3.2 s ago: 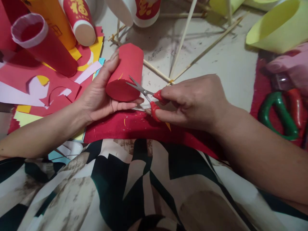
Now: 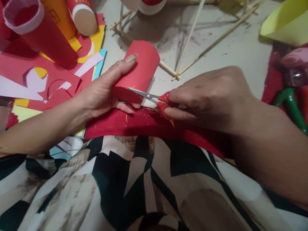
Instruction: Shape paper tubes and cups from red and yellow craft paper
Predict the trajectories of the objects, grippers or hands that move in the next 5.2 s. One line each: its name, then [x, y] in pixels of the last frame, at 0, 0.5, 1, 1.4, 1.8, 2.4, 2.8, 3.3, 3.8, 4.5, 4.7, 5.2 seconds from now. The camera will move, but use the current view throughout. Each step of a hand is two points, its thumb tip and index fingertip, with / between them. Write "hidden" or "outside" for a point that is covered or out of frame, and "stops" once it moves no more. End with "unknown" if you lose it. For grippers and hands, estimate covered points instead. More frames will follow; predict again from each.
plain red paper cup: [137, 73] [128, 60] [116, 44] [126, 57] [112, 77] stops
small red-handled scissors: [154, 99] [159, 94] [170, 81] [170, 77] [169, 76] [166, 72] [160, 83] [162, 82] [156, 84] [157, 90] [153, 93] [154, 91]
red paper cup with pink rim: [38, 32] [38, 32] [38, 32] [38, 32] [38, 32] [38, 32] [38, 32] [38, 32] [38, 32] [20, 29] [24, 27] hidden
left hand: [141, 60]/[143, 74] [125, 51]/[135, 60] [123, 49]/[121, 50] [135, 85]/[123, 40] unknown
right hand: [163, 106]/[183, 107] [162, 104]/[179, 108] [164, 93]/[187, 101] [164, 90]/[184, 97] [162, 89]/[183, 96] [159, 86]/[180, 92] [157, 91]/[171, 90] [157, 92]/[168, 89] [158, 96]/[163, 80] [161, 103]/[172, 97] [157, 105]/[166, 103] [164, 82]/[165, 92]

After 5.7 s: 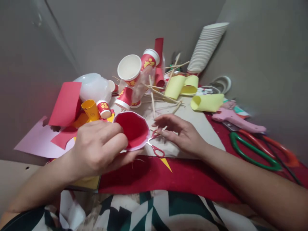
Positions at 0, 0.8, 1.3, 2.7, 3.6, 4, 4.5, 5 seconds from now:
red paper cup with pink rim: [131, 130] [162, 128] [161, 127] [167, 119] [182, 130] [185, 126] [184, 125] [181, 128]
yellow paper cup with drawn character: [90, 110] [90, 110] [90, 110] [152, 138] [172, 137] [175, 132] [172, 130] [167, 131]
left hand: [137, 151]/[119, 150] [152, 135]/[160, 112] [94, 91]/[92, 86] [150, 124]/[142, 131] [169, 126]/[163, 127] [171, 120]/[165, 118] [171, 122]/[163, 119] [165, 126]/[164, 122]
right hand: [157, 131]/[154, 123] [161, 131]/[153, 117] [155, 133]/[155, 117] [165, 116]/[160, 110] [179, 128]/[168, 119] [181, 124]/[171, 115] [179, 124]/[171, 116] [174, 129]/[171, 110]

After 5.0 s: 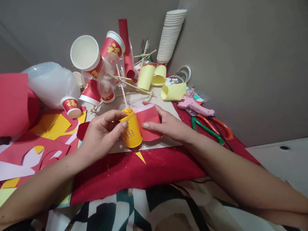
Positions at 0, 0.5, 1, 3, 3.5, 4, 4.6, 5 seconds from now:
red paper cup with pink rim: [149, 122] [152, 119] [155, 116] [160, 121] [159, 122] [157, 126] [154, 132] [155, 131]
yellow paper cup with drawn character: [131, 129] [130, 132] [129, 130] [27, 129] [43, 127] [53, 138] [48, 132] [47, 129]
left hand: [130, 123]/[129, 119] [128, 123]/[129, 119] [127, 123]/[128, 117] [37, 123]/[38, 125] unknown

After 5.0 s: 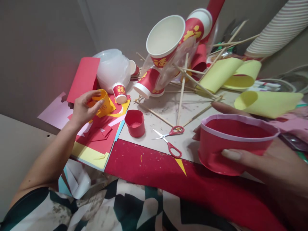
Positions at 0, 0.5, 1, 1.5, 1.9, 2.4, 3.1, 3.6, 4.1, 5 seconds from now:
red paper cup with pink rim: [234, 143] [231, 144] [223, 142] [208, 143] [210, 143] [204, 145] [199, 154] [95, 105] [102, 105] [101, 104]
yellow paper cup with drawn character: [102, 103] [104, 106] [100, 106] [97, 106] [97, 106] [90, 115] [88, 110] [79, 110] [80, 113] [78, 116]
left hand: [102, 101]/[101, 93] [99, 103]/[104, 102] [94, 103]/[94, 106] [97, 100]/[100, 102] [98, 98]/[97, 91] [82, 103]/[93, 99] [79, 108]/[70, 94] [59, 107]/[50, 99] [63, 108]/[55, 99] [66, 107]/[61, 100]
right hand: [210, 145]/[210, 106] [209, 148]/[205, 108] [202, 144]/[203, 107] [191, 143]/[193, 111] [193, 144]/[192, 114] [187, 147]/[192, 111] [173, 152]/[179, 108] [85, 111]/[89, 90] [97, 107]/[96, 97] [105, 106]/[108, 107]

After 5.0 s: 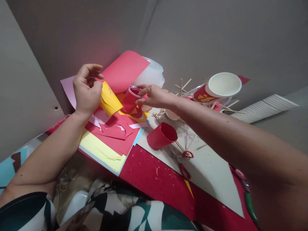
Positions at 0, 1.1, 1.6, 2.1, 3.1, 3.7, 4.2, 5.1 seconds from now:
red paper cup with pink rim: [132, 99] [131, 103] [131, 99] [132, 101] [159, 116] [162, 114] stops
yellow paper cup with drawn character: [109, 99] [116, 107] [116, 107] [117, 107] [127, 104] [140, 104] [148, 104] [152, 107]
left hand: [99, 82]/[102, 71] [112, 94]/[121, 91] [112, 95]/[121, 91] [113, 96]/[121, 92] [130, 102]/[139, 99] [151, 94]/[155, 89] [151, 106]/[160, 93] [157, 109]/[167, 99]
right hand: [135, 103]/[138, 105] [134, 107]/[136, 104] [133, 106]/[134, 102] [137, 105]/[141, 104] [169, 110]/[161, 106] [204, 136]/[196, 135] [194, 140]/[189, 139] [206, 139]/[202, 128]

